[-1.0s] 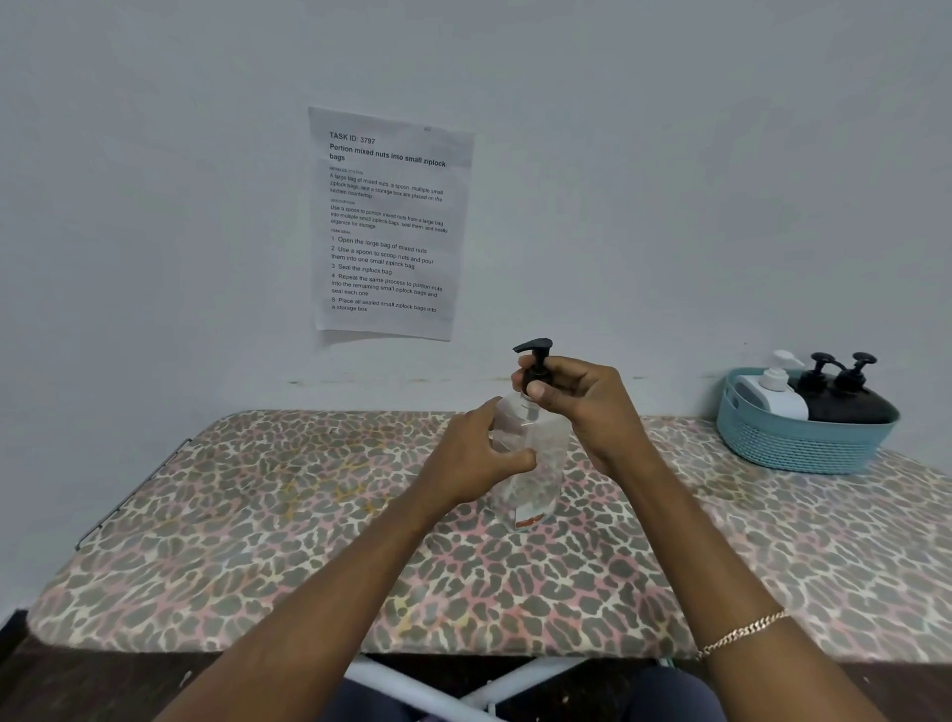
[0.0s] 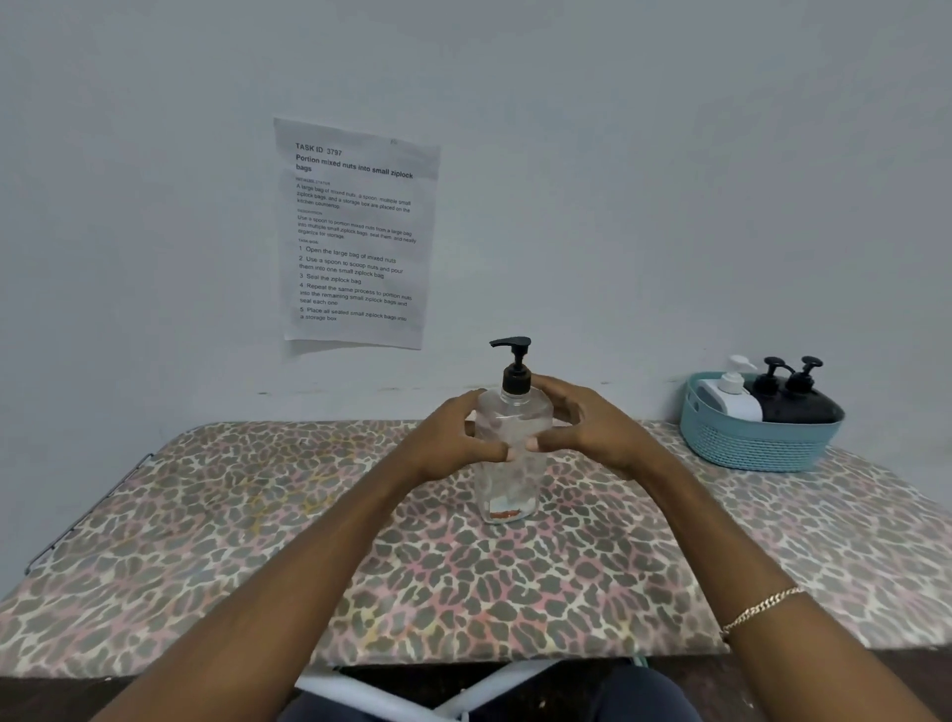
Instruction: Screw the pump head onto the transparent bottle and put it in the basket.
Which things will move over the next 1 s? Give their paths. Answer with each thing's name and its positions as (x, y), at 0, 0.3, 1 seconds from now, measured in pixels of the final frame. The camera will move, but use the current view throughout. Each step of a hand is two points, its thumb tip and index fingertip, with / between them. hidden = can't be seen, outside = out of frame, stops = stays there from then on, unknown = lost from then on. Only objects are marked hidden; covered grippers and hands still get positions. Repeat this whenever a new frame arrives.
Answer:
transparent bottle: (510, 454) (574, 425) (668, 393)
black pump head: (516, 365) (586, 335) (680, 317)
left hand: (513, 453)/(511, 405) (567, 414)/(558, 373) (638, 371)/(638, 359)
right hand: (527, 444)/(513, 379) (582, 410)/(588, 363) (655, 371)/(698, 352)

